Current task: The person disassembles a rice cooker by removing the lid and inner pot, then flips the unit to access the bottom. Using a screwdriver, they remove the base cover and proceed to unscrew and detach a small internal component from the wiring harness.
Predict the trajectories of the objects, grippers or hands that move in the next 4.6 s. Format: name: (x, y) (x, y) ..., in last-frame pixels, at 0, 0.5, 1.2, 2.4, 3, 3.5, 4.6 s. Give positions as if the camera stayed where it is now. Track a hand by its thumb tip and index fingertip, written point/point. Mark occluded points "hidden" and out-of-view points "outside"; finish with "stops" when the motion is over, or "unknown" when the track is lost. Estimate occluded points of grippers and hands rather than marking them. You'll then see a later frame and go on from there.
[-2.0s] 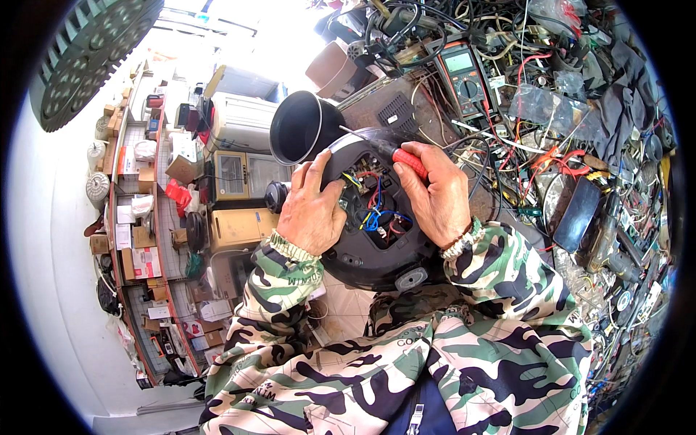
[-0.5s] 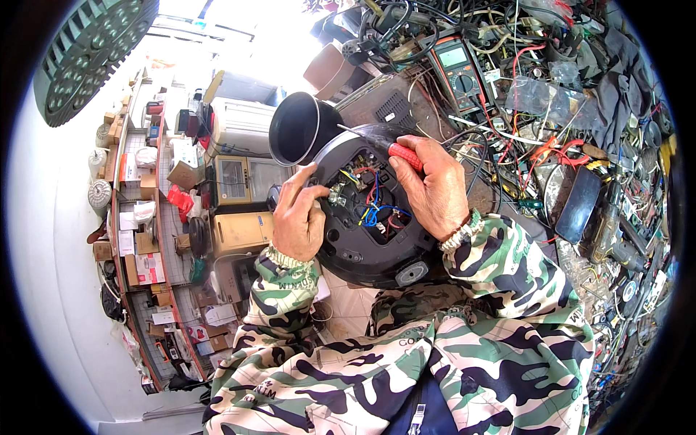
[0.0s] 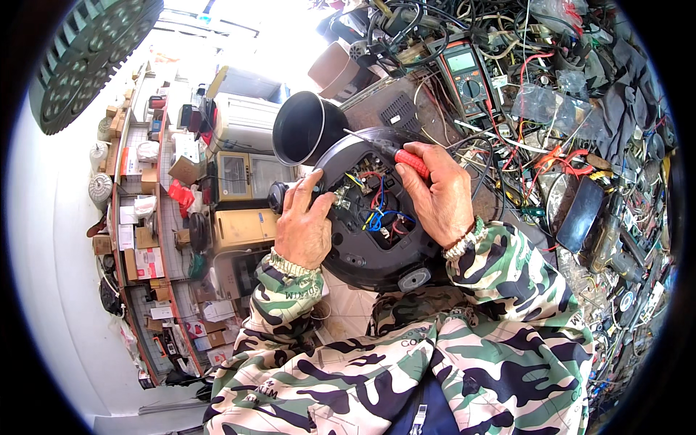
red-handled screwdriver: (397, 154) (398, 155) (399, 156) (394, 247) (366, 243) (366, 234) (380, 194)
left hand: (320, 217)/(331, 197) (320, 215)/(331, 194) (321, 212)/(332, 187) (333, 213)/(320, 176) (329, 211)/(320, 176) stops

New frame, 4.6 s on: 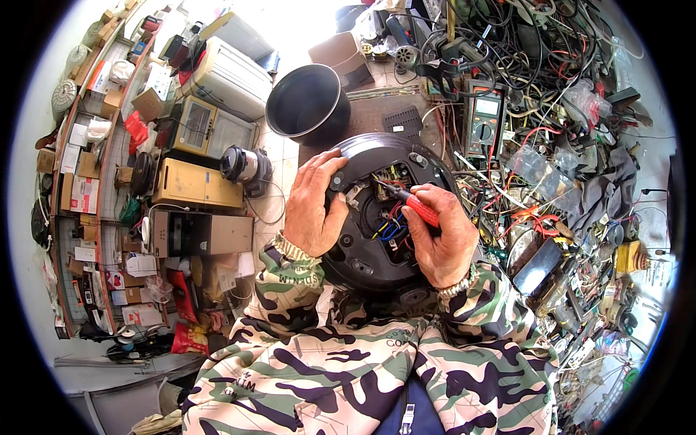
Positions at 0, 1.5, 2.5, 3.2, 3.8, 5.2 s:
red-handled screwdriver: (409, 200) (413, 283) (409, 252) (399, 248) (420, 236) (413, 250)
left hand: (335, 197)/(341, 158) (335, 198)/(341, 160) (338, 197)/(342, 160) (339, 200)/(342, 163) (355, 206)/(346, 161) (335, 189)/(343, 156)
right hand: (406, 210)/(419, 190) (421, 282)/(429, 257) (407, 263)/(413, 247) (394, 259)/(404, 249) (408, 248)/(431, 232) (406, 261)/(429, 243)

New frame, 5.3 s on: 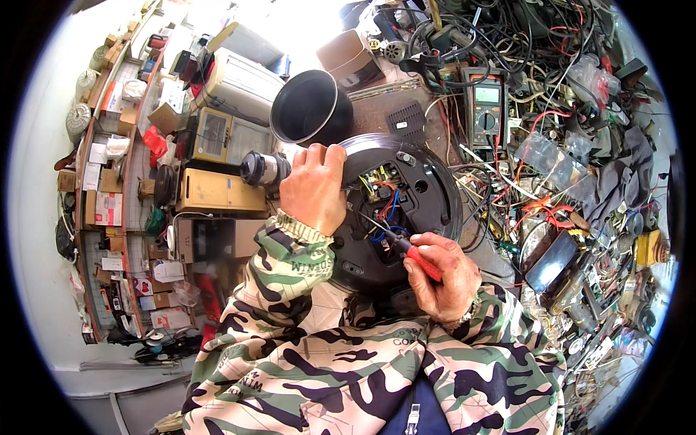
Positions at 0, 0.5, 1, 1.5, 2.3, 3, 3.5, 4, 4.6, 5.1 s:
black rice cooker body: (389, 211) (386, 215) (382, 219) (381, 219) (379, 219) (376, 220) stops
red-handled screwdriver: (410, 250) (409, 249) (419, 272) (418, 266) (394, 246) (360, 236) (357, 228) (353, 219) (345, 225) (361, 228)
left hand: (335, 191)/(338, 158) (342, 218)/(349, 158) (351, 223)/(346, 164) (351, 222)/(351, 164) (332, 204)/(341, 166) (331, 201)/(341, 170) stops
right hand: (402, 262)/(420, 244) (402, 261)/(426, 238) (417, 279)/(449, 254) (418, 274)/(449, 245) (390, 258)/(408, 228) (358, 243)/(362, 217) (324, 223)/(310, 200) (359, 226)/(348, 192) (348, 234)/(339, 200) (381, 234)/(351, 214)

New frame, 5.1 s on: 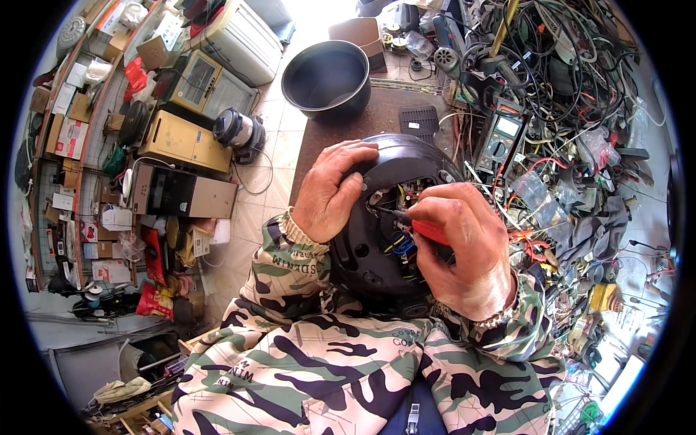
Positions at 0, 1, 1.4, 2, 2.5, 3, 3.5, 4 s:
left hand: (356, 180)/(371, 153) (351, 178)/(369, 151) (357, 181)/(372, 156) (357, 180)/(374, 156) (356, 182)/(371, 156) (342, 178)/(364, 155) (344, 177)/(366, 155) (348, 174)/(365, 153)
right hand: (427, 234)/(417, 209) (398, 234)/(401, 227) (377, 217)/(379, 210) (373, 211)/(378, 214) (459, 222)/(462, 207) (459, 261)/(461, 258) (459, 241)/(461, 238) (415, 229)/(415, 214)

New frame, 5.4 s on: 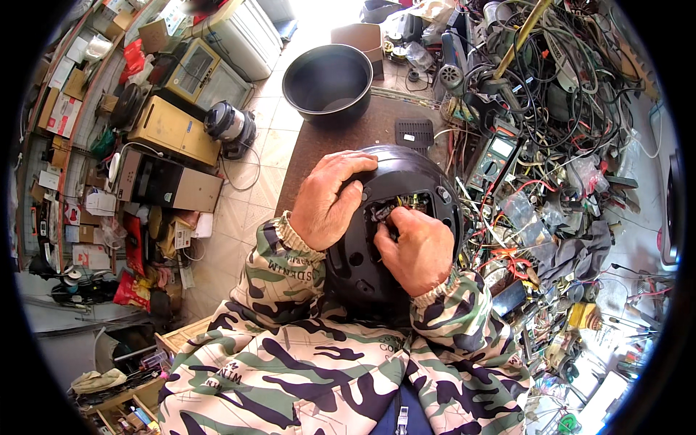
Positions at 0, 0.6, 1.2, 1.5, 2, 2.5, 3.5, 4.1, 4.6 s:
small metal switch component: (383, 215) (384, 242) (375, 256) (371, 258) (377, 251) (356, 228) (400, 235) (407, 236) (408, 237)
left hand: (356, 185)/(371, 165) (347, 183)/(365, 164) (356, 241)/(355, 236) (352, 267)/(351, 259) (366, 265)/(365, 247) (339, 234)/(344, 220) (391, 252)/(399, 207) (404, 253)/(413, 210) (401, 236)/(404, 210)
right hand: (381, 227)/(392, 230) (389, 260)/(393, 253) (378, 276)/(386, 268) (376, 278)/(384, 270) (380, 273)/(387, 265) (525, 283)/(506, 265) (455, 263)/(450, 252) (418, 246)/(401, 239) (422, 243)/(401, 239)

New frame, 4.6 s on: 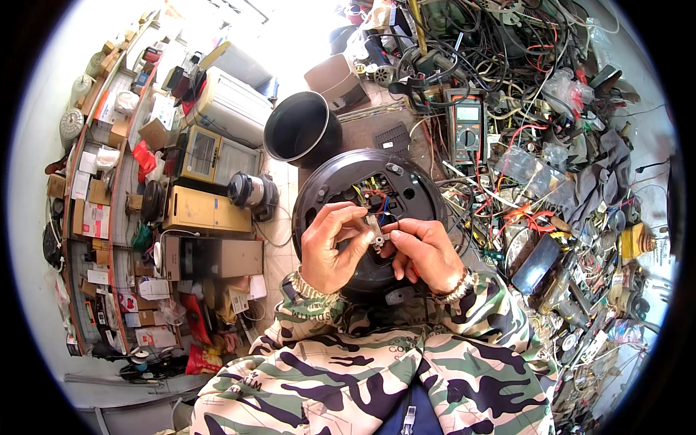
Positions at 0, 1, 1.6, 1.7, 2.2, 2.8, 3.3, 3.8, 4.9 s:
small metal switch component: (375, 232) (385, 258) (394, 263) (396, 262) (394, 259) (393, 258) (392, 253) (392, 258) (390, 278)
black multimeter probe: (400, 231) (417, 258) (427, 264) (428, 263) (427, 261) (427, 261) (427, 256) (426, 260) (425, 285)
left hand: (371, 233)/(362, 210) (307, 244)/(313, 237) (311, 249)/(317, 238) (311, 248)/(317, 237) (306, 244)/(310, 232) (304, 243)/(307, 228) (303, 237)/(306, 223) (304, 241)/(308, 226) (307, 267)/(312, 264)
right hand: (394, 233)/(379, 236) (403, 257)/(391, 259) (411, 264)/(402, 263) (412, 262)/(403, 261) (412, 260)/(402, 257) (410, 260)/(400, 257) (409, 255)/(399, 254) (410, 259)/(399, 257) (405, 285)/(397, 281)

